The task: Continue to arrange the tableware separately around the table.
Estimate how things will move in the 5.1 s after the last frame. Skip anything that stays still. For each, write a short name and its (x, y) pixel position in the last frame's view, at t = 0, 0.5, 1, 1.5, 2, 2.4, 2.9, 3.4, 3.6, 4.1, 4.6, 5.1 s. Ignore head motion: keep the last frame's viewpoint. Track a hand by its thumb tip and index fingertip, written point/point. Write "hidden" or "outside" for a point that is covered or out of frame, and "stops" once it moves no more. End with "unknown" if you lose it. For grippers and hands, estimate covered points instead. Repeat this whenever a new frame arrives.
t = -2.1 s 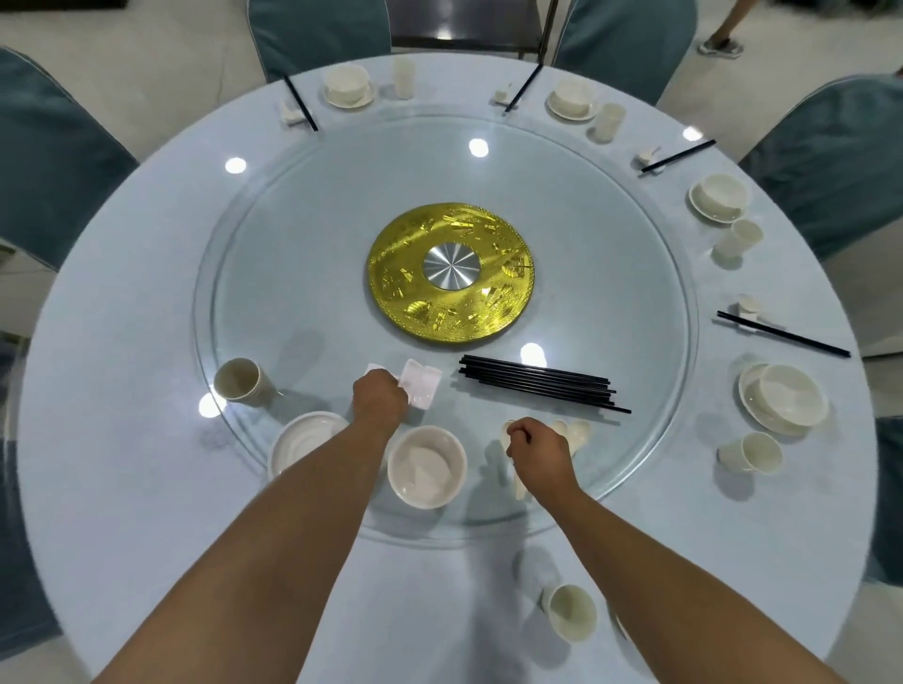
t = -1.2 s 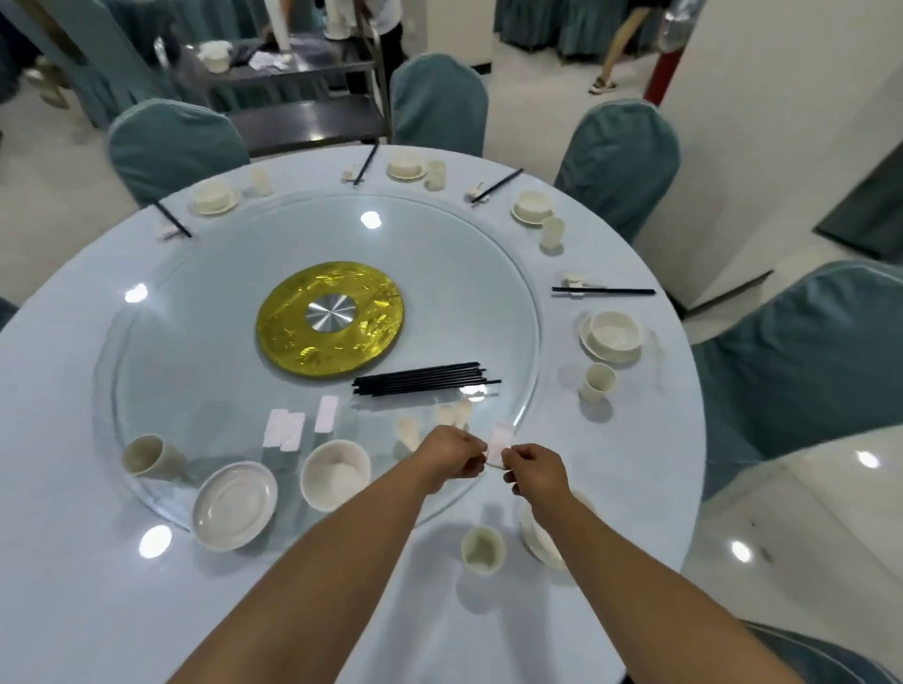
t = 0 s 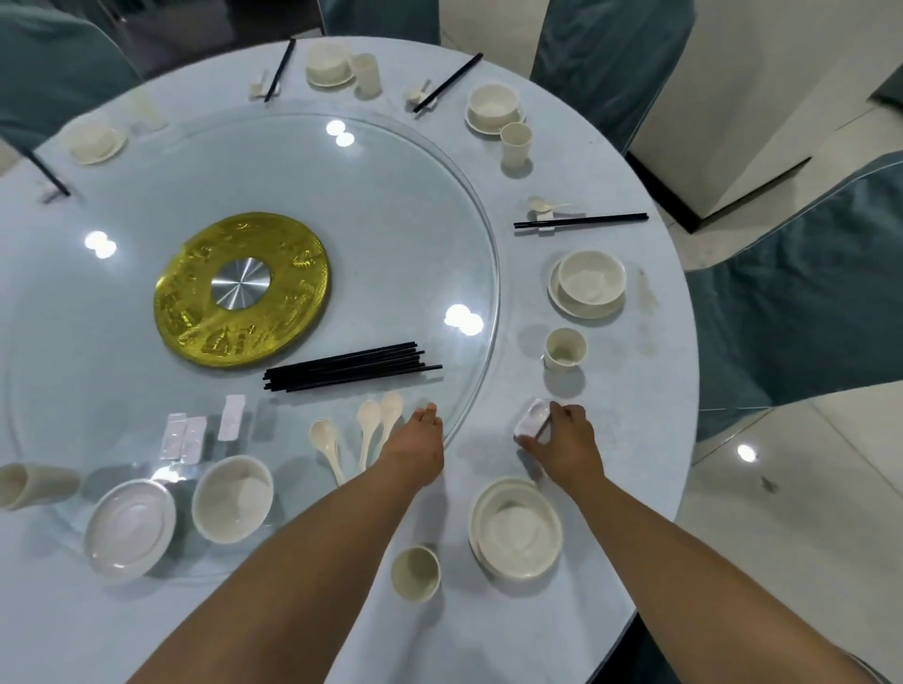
white soup spoon: (368, 422) (368, 422) (368, 422) (438, 422) (503, 422) (547, 412) (534, 412) (532, 410) (538, 414) stops
pair of black chopsticks: hidden hidden hidden hidden hidden hidden hidden hidden hidden (290, 433) (278, 441) (330, 465)
left hand: (427, 442)/(436, 407) (411, 458)/(421, 424) (327, 477)/(325, 482) (362, 477)/(362, 490) (426, 450)/(433, 443) (426, 451)/(427, 414) (417, 457)/(425, 419) (406, 467)/(414, 432) (398, 479)/(407, 443) (354, 516)/(373, 470) (343, 527)/(367, 483) (338, 514)/(354, 508)
right hand: (522, 439)/(549, 415) (510, 444)/(544, 400) (470, 454)/(487, 432) (423, 458)/(442, 489) (506, 445)/(500, 458) (562, 426)/(560, 435) (552, 417)/(551, 428) (549, 419)/(555, 416) (480, 426)/(485, 428) (365, 446)/(372, 430) (361, 449)/(361, 441) (395, 483)/(405, 485)

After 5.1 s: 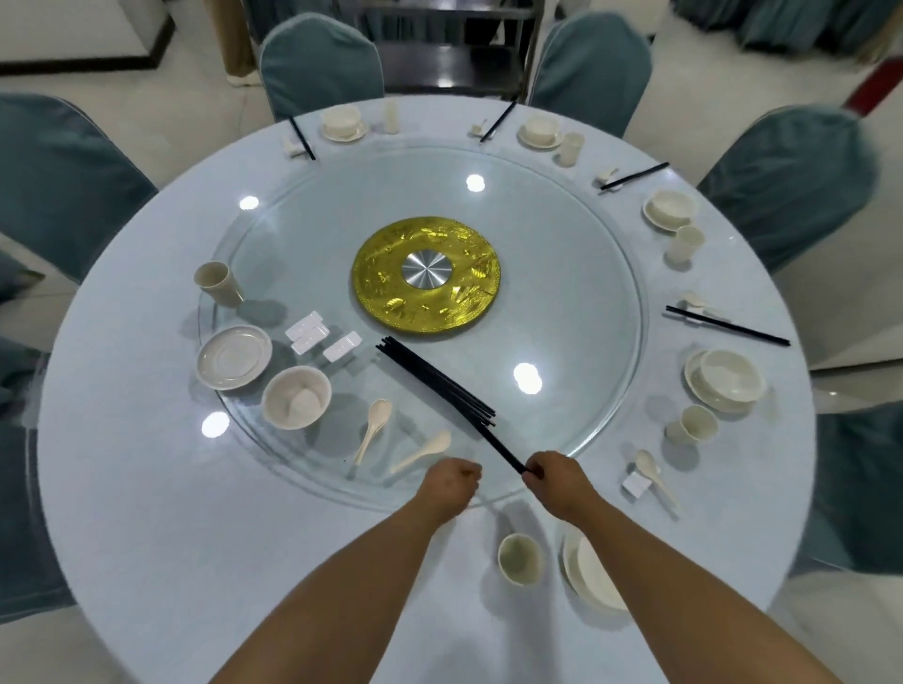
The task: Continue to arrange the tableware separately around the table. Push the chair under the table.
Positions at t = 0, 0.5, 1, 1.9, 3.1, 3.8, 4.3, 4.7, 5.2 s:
pair of black chopsticks: (487, 434) (503, 452) (541, 469) (636, 486) (655, 515) (670, 540) stops
left hand: (472, 479)/(486, 480) (515, 457)/(520, 455) (553, 477)/(558, 475) (580, 462)/(569, 448) (533, 462)/(545, 438) (452, 541)/(455, 527) outside outside outside
right hand: (527, 473)/(532, 479) (563, 533)/(557, 541) (593, 537)/(598, 543) (684, 546)/(689, 562) (710, 574)/(706, 567) (638, 574)/(629, 557) outside outside outside

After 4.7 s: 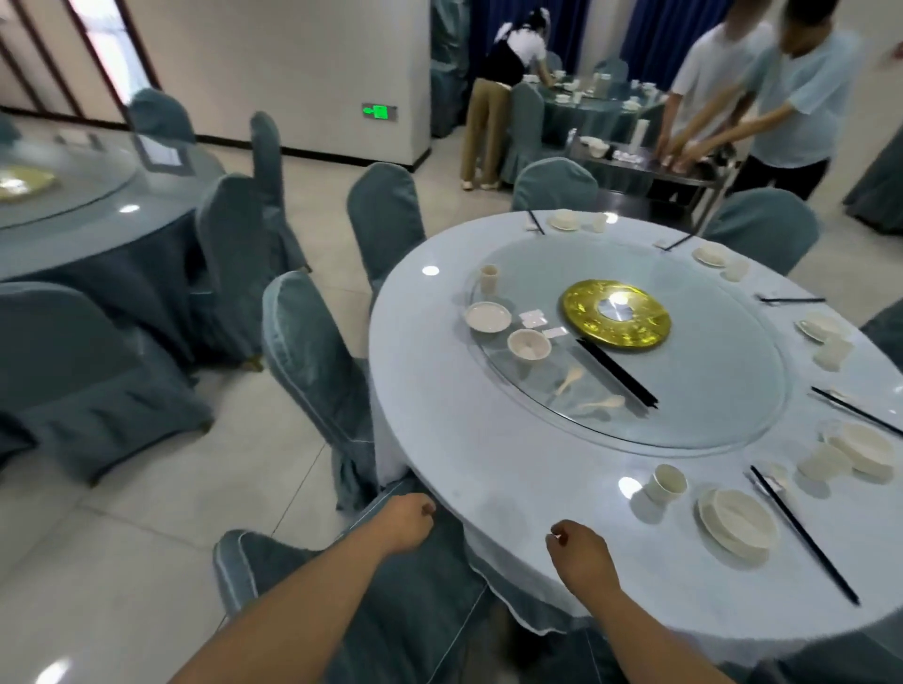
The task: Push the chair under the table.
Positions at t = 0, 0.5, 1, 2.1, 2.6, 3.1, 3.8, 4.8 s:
chair with teal cover: (388, 599) (388, 599) (388, 599) (401, 621) (402, 606) stops
left hand: (424, 515)/(433, 507) (322, 522)/(332, 520) (241, 588)/(274, 566) (224, 620)/(254, 616) (233, 542)/(232, 546) (281, 373)/(269, 383) (378, 318)/(364, 318) (460, 300)/(458, 303)
right hand: (553, 534)/(553, 528) (461, 531)/(460, 529) (291, 591)/(303, 610) outside (275, 590)/(277, 607) (314, 435)/(309, 440) (416, 378)/(414, 388) (507, 362)/(507, 363)

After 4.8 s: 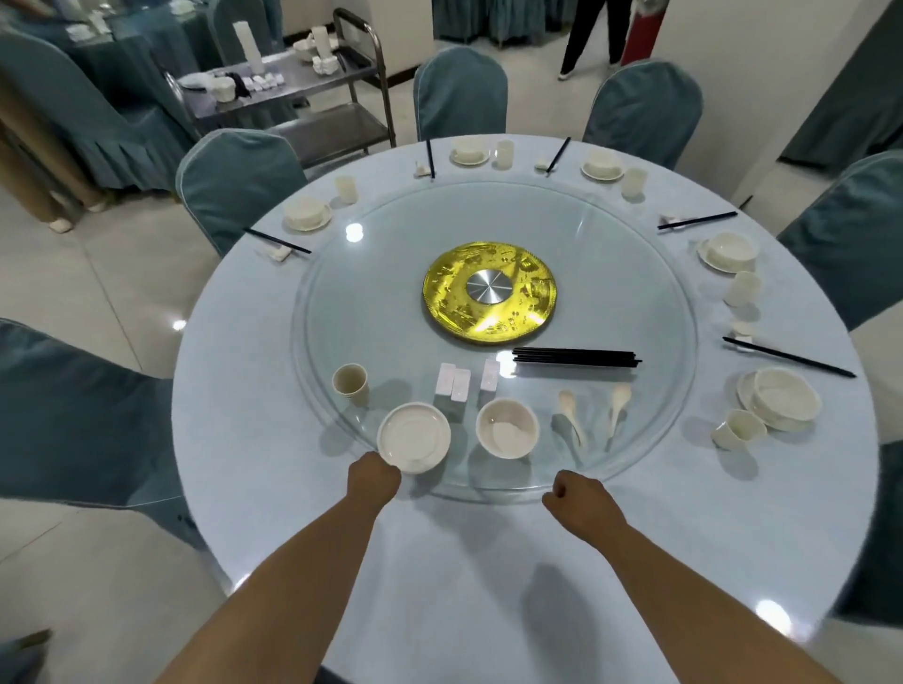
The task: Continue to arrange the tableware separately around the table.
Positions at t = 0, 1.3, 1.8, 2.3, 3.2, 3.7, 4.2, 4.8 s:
small white plate: (413, 437) (407, 436) (468, 427) (631, 521) (671, 565) (658, 544) stops
left hand: (387, 472)/(388, 479) (384, 461)/(381, 458) (433, 437)/(435, 436) (590, 508)/(585, 507) (598, 523)/(597, 511) (487, 416)/(490, 416) (482, 422)/(490, 425) (480, 422)/(484, 430)
right hand: (553, 496)/(564, 503) (568, 493)/(577, 500) (554, 474)/(572, 486) (669, 565)/(659, 570) (693, 605)/(681, 603) (577, 463)/(568, 464) (539, 446)/(528, 451) (543, 444)/(539, 449)

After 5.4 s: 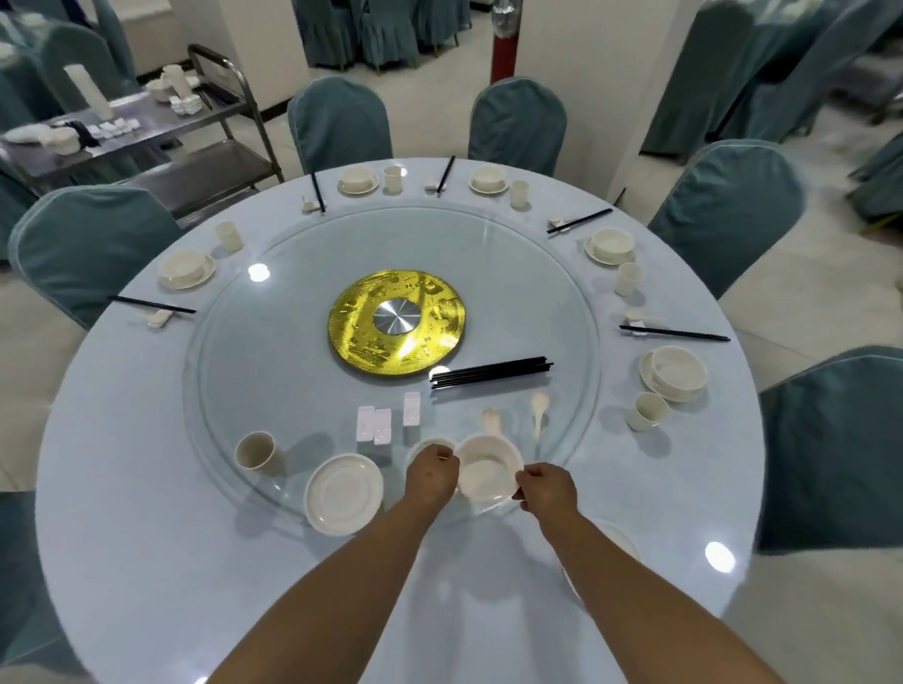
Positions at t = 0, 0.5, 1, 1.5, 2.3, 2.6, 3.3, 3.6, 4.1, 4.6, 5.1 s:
white bowl: (488, 470) (600, 541) (604, 562) stops
white chopstick rest: (365, 424) (365, 424) (365, 424) (365, 424) (365, 424) (364, 421) (388, 409) (457, 431) (591, 479) (632, 495) (631, 487)
left hand: (451, 461)/(457, 460) (532, 515)/(538, 521) (533, 543)/(542, 551) (502, 499)/(510, 504) (363, 437)/(372, 438) (352, 434)/(349, 411) (405, 421)/(371, 396) (480, 441)/(446, 411) (545, 486)/(526, 462) (534, 586)/(549, 518) (528, 588)/(545, 520)
right hand: (523, 480)/(516, 478) (638, 566)/(631, 562) (648, 584)/(640, 585) (617, 515)/(608, 515) (498, 430)/(496, 445) (478, 422)/(473, 432) (461, 422)/(455, 426) (471, 433)/(464, 437) (608, 492)/(599, 487) (651, 498)/(651, 491) (619, 504)/(644, 471)

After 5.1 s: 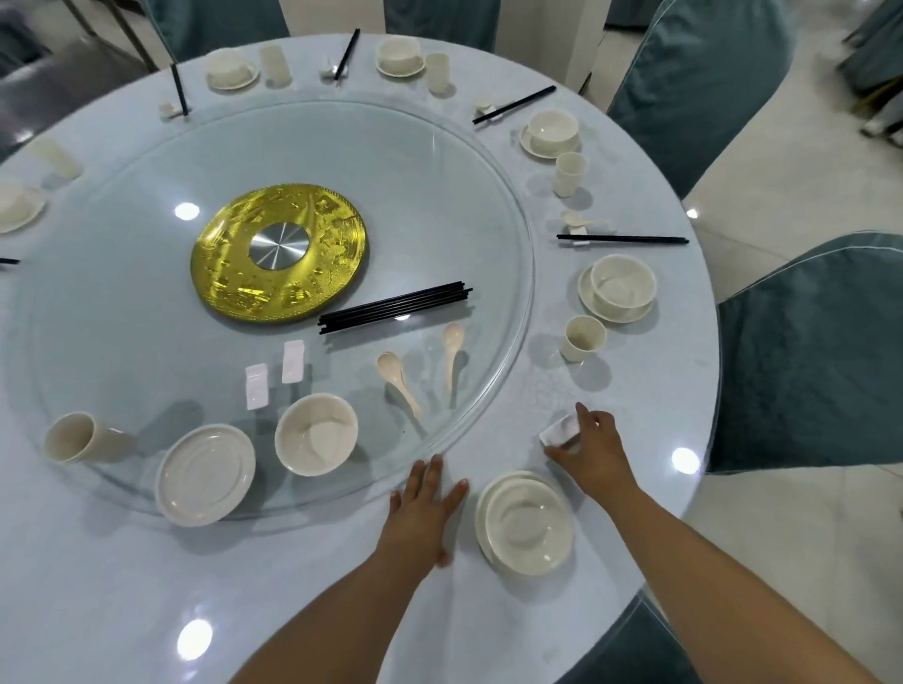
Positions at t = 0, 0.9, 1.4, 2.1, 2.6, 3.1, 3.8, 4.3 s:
white soup spoon: (451, 347) (452, 342) (502, 359) (565, 416) (565, 416) hidden hidden hidden
left hand: (440, 555)/(461, 476) (439, 558)/(459, 476) (446, 558)/(468, 479) (441, 555)/(462, 476) (440, 555)/(461, 476) (387, 437)/(396, 424) (287, 335)/(292, 341) (293, 337)/(304, 339)
right hand: (546, 451)/(579, 410) (442, 366)/(461, 368) (519, 389)/(523, 396) (595, 443)/(589, 454) (591, 434)/(595, 434) (509, 383)/(512, 394) (407, 326)/(394, 301) (418, 328)/(404, 318)

